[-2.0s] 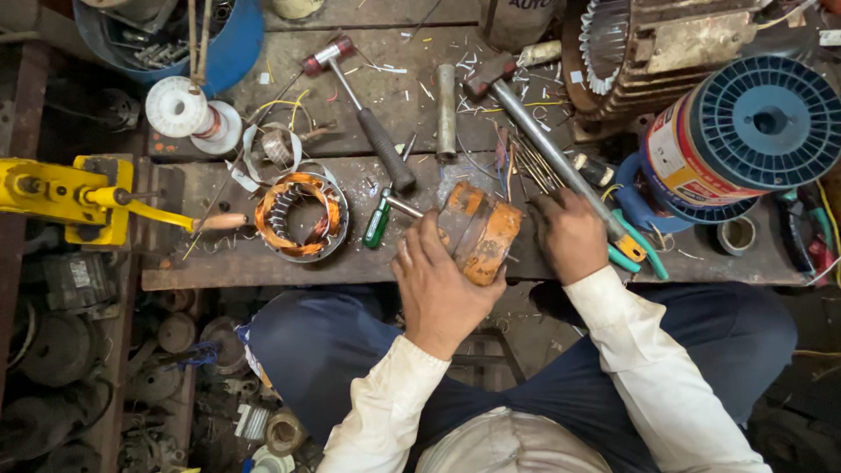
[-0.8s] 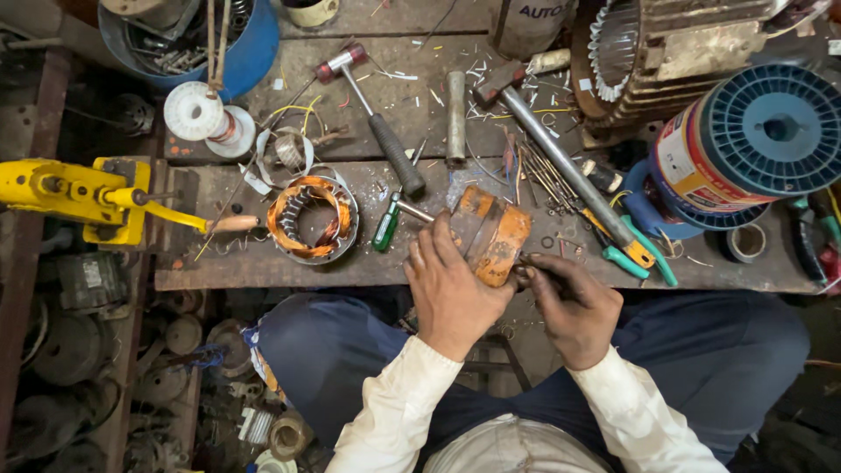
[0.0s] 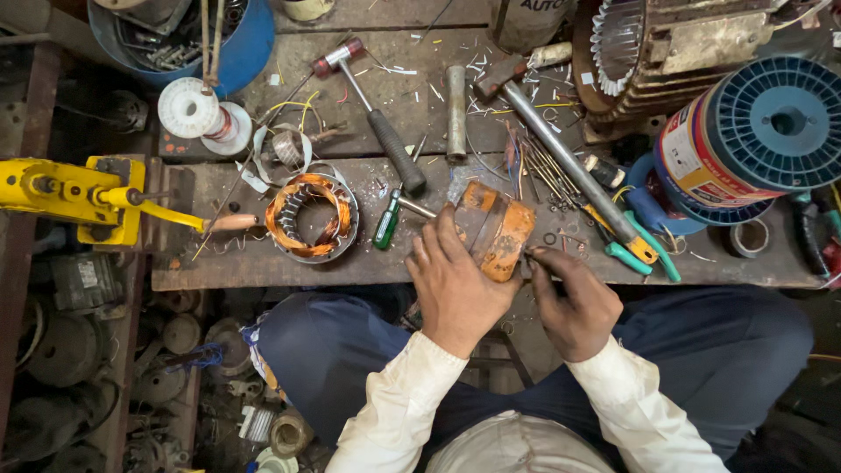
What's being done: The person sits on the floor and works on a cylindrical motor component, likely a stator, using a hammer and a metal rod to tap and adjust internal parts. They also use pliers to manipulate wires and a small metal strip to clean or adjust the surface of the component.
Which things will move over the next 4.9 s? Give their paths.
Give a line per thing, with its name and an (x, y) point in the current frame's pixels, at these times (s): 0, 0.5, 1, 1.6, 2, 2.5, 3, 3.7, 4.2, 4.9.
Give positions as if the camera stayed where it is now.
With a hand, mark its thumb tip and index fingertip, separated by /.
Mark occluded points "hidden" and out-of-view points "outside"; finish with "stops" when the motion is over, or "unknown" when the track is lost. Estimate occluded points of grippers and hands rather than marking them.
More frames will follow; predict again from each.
right hand: (539, 265)/(543, 251) (538, 252)/(539, 254) (541, 272)/(539, 253) (527, 270)/(546, 261) (532, 262)/(538, 265) (532, 245)/(529, 275) (528, 261)/(529, 260) (528, 273)/(533, 273) (530, 263)/(533, 281) (527, 250)/(523, 272)

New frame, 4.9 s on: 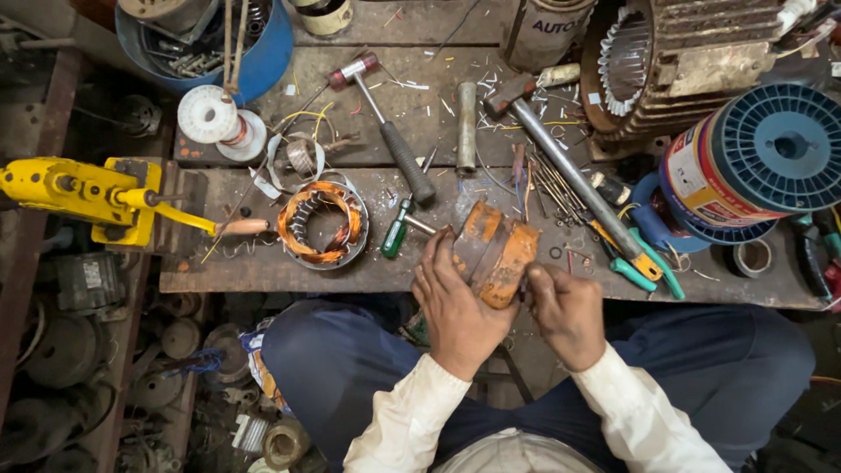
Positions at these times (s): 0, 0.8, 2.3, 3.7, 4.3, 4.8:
right hand: (532, 264)/(528, 285) (529, 270)/(529, 282) (529, 291)/(533, 272) (523, 280)/(533, 276) stops

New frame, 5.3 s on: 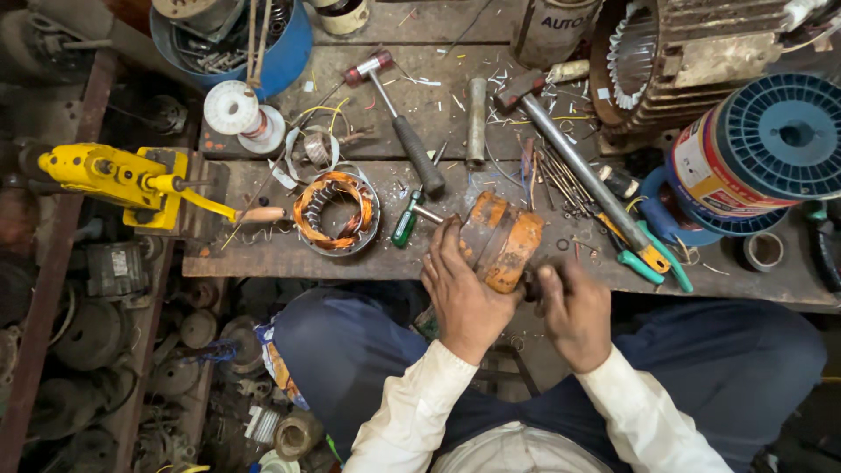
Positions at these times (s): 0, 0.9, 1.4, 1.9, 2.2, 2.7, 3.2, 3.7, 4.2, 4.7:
rusty orange motor: (501, 242) (499, 244) (498, 236) (468, 222) (512, 231) (501, 242) (499, 243) (495, 245) (442, 250) (419, 224)
left hand: (522, 283)/(453, 222) (521, 283)/(451, 224) (540, 333)/(483, 231) (688, 315)/(709, 202) (649, 272)/(652, 181) (503, 244)/(471, 197) (484, 249)/(482, 194) (512, 296)/(484, 208) (402, 271)/(414, 196) (488, 233)/(393, 256)
right hand: (544, 268)/(539, 274) (528, 261)/(527, 274) (530, 273)/(537, 270) (506, 241)/(516, 242) (550, 249)/(555, 245) (535, 255)/(542, 254) (575, 225)/(585, 218) (566, 213)/(571, 213) (594, 198)/(608, 198) (586, 209)/(589, 201)

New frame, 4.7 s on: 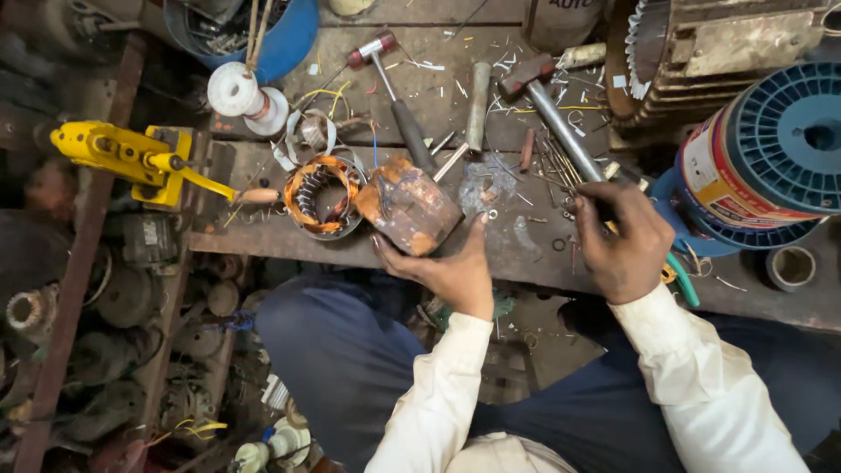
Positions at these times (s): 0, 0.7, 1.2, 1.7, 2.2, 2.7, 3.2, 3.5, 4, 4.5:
rusty orange motor: (409, 206) (440, 215) (444, 203) (430, 210) (432, 192) (454, 183) (481, 171) (481, 181) (435, 206) (438, 204)
long thin metal bolt: hidden (559, 215) (507, 234) (501, 224) (487, 254) (520, 236) (555, 217) (546, 232) (505, 241) (506, 233)
left hand: (483, 219)/(378, 237) (476, 246)/(399, 191) (447, 218)/(408, 159) (442, 223)/(395, 169) (437, 205)/(391, 166) unknown
right hand: (585, 199)/(588, 190) (592, 216)/(590, 204) (552, 230)/(547, 218) (542, 222)/(541, 211) (527, 254)/(522, 251) (541, 219)/(544, 205) (583, 238)/(578, 230) (586, 251)/(580, 244) (551, 252)/(547, 246) (542, 243)/(548, 228)

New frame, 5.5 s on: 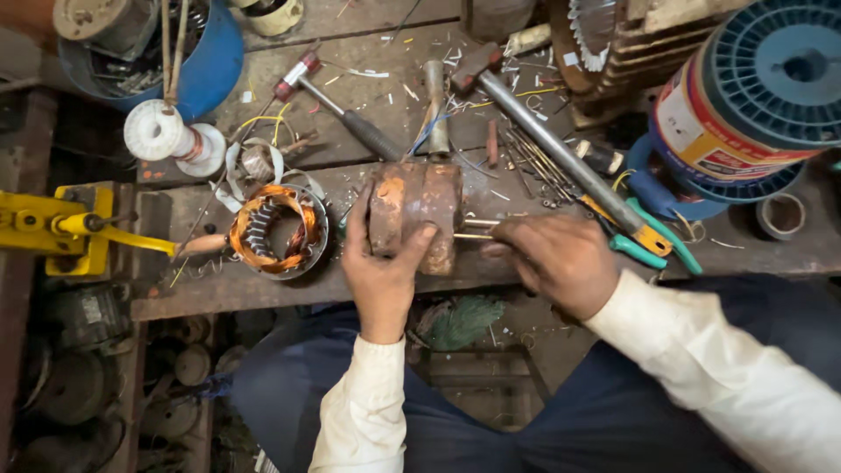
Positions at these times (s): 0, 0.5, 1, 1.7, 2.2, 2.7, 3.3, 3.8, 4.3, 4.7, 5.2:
rusty orange motor: (415, 215) (410, 218) (426, 228) (482, 224) (482, 209) (479, 210) (473, 202) (472, 202) (468, 210) (452, 229) (448, 248)
left hand: (428, 231)/(377, 190) (423, 229)/(376, 193) (431, 253)/(381, 202) (526, 284)/(457, 207) (522, 248)/(452, 171) (519, 242)/(449, 172) (519, 240)/(445, 170) (516, 243)/(440, 175) (505, 258)/(432, 188) (499, 280)/(412, 223) (500, 288)/(404, 267)
right hand: (496, 253)/(497, 233) (475, 251)/(482, 234) (483, 251)/(485, 242) (549, 190)/(539, 195) (539, 167)/(527, 178) (526, 162)/(537, 180) (535, 172)/(527, 172) (538, 177)/(537, 168) (536, 185)/(535, 198) (516, 219)/(521, 202) (449, 304)/(491, 204)

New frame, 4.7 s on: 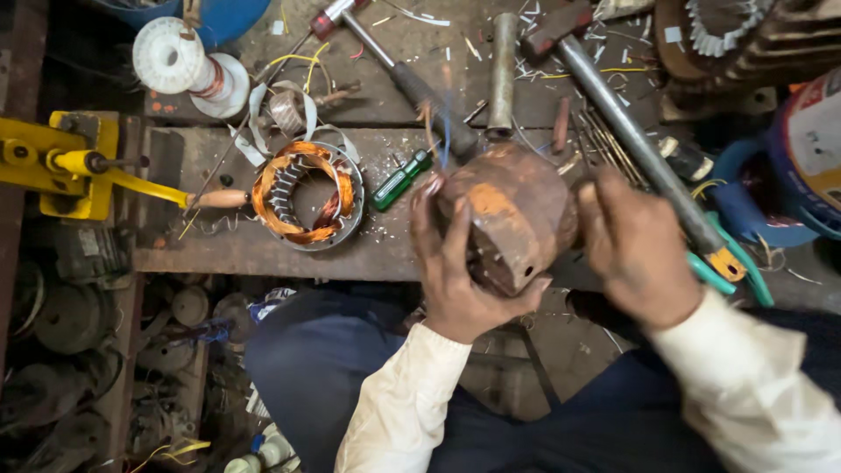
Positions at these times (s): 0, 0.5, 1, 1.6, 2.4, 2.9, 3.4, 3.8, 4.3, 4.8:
rusty orange motor: (507, 217) (496, 236) (494, 230) (500, 225) stops
small metal nut: hidden hidden hidden hidden (575, 221) (559, 226) stops
left hand: (548, 281)/(466, 206) (544, 287)/(448, 258) (489, 293)/(430, 231) (537, 275)/(454, 165) (535, 289)/(465, 166) stops
right hand: (577, 210)/(584, 190) (485, 299)/(558, 192) (511, 292)/(531, 165) (639, 209)/(644, 185) (584, 238)/(594, 213) (570, 237)/(576, 220) stops

